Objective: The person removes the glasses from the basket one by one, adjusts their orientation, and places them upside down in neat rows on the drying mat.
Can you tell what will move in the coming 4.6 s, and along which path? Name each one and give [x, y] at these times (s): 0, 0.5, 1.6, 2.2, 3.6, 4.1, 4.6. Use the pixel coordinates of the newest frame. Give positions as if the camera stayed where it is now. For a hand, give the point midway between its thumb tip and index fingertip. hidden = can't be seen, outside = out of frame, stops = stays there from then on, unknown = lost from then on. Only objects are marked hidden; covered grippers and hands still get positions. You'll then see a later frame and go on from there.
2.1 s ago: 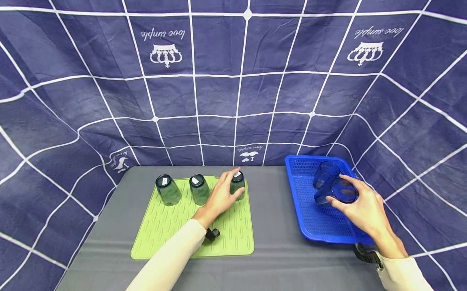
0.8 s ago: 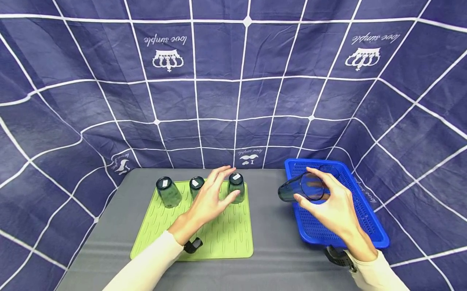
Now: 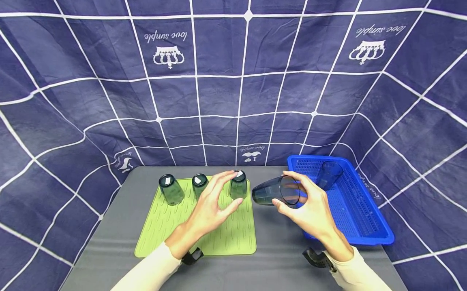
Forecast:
smoky blue drinking glass: [276, 192] [259, 199] [242, 201] [240, 202] [242, 204] [238, 205] [232, 206]
left hand: [237, 189] [240, 197] [237, 205] [236, 207] [239, 210] [233, 210] [226, 212]
right hand: [277, 190] [262, 197] [252, 198] [252, 199] [255, 201] stops

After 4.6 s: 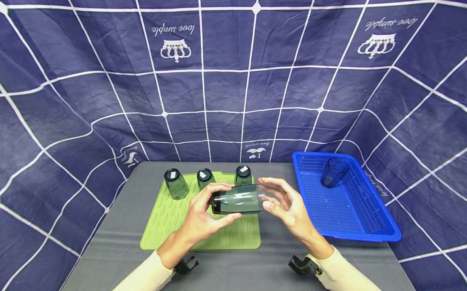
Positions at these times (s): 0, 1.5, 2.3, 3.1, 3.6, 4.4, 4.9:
smoky blue drinking glass: [238, 200] [218, 197] [208, 197] [196, 194] [190, 196] [180, 198] [176, 200]
left hand: [232, 206] [210, 201] [200, 200] [185, 196] [183, 197] [174, 197] [170, 198]
right hand: [262, 194] [281, 190] [295, 186] [308, 182] [311, 179] [321, 176] [328, 174]

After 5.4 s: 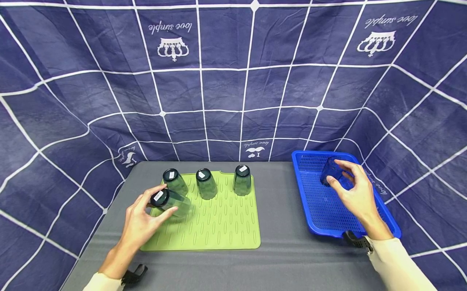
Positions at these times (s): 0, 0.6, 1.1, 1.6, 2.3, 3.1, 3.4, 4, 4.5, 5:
right hand: [332, 170] [336, 167] [338, 164] [340, 161] [341, 160] [338, 158] [335, 160] [334, 164] stops

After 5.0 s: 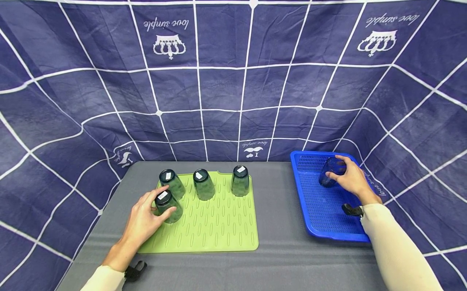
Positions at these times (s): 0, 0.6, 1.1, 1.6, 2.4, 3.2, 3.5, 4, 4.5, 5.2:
smoky blue drinking glass: [333, 172] [334, 172] [335, 174] [335, 172] [332, 168] [328, 166] [325, 167] [317, 169] [305, 174] [290, 180]
left hand: [166, 199] [162, 200] [162, 200] [162, 200] [161, 198] [165, 194] [169, 193] [177, 192] [188, 190] [203, 187]
right hand: [333, 165] [334, 166] [335, 167] [335, 166] [331, 163] [327, 162] [325, 163] [318, 166] [307, 171] [291, 178]

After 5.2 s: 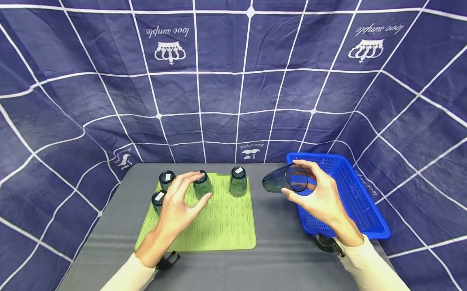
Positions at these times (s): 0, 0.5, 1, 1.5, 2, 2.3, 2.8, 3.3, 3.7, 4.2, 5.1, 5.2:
smoky blue drinking glass: [285, 179] [274, 182] [266, 184] [257, 187] [253, 190] [252, 192] [250, 193] [245, 196] [242, 199] [239, 203] [233, 205] [232, 204]
left hand: [203, 187] [212, 188] [225, 189] [237, 193] [246, 197] [248, 197] [247, 198] [243, 201] [236, 203] [230, 201] stops
right hand: [287, 178] [277, 182] [270, 184] [264, 186] [261, 189] [260, 189] [259, 190] [258, 191] [257, 200] [252, 209] [239, 213] [239, 213]

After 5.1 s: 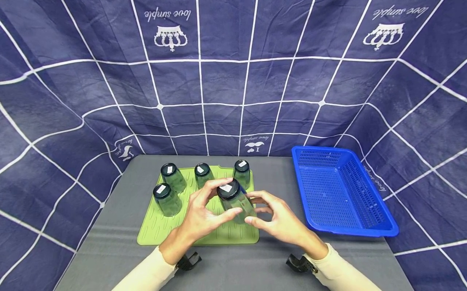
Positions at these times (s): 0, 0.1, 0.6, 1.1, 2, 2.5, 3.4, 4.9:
smoky blue drinking glass: [236, 201] [235, 200] [228, 198] [222, 197] [211, 197] [207, 197] [206, 199] [203, 198]
left hand: [232, 197] [232, 197] [227, 194] [221, 194] [209, 192] [206, 191] [204, 193] [200, 194]
right hand: [242, 209] [243, 209] [249, 204] [256, 201] [268, 197] [273, 195] [284, 191] [301, 185]

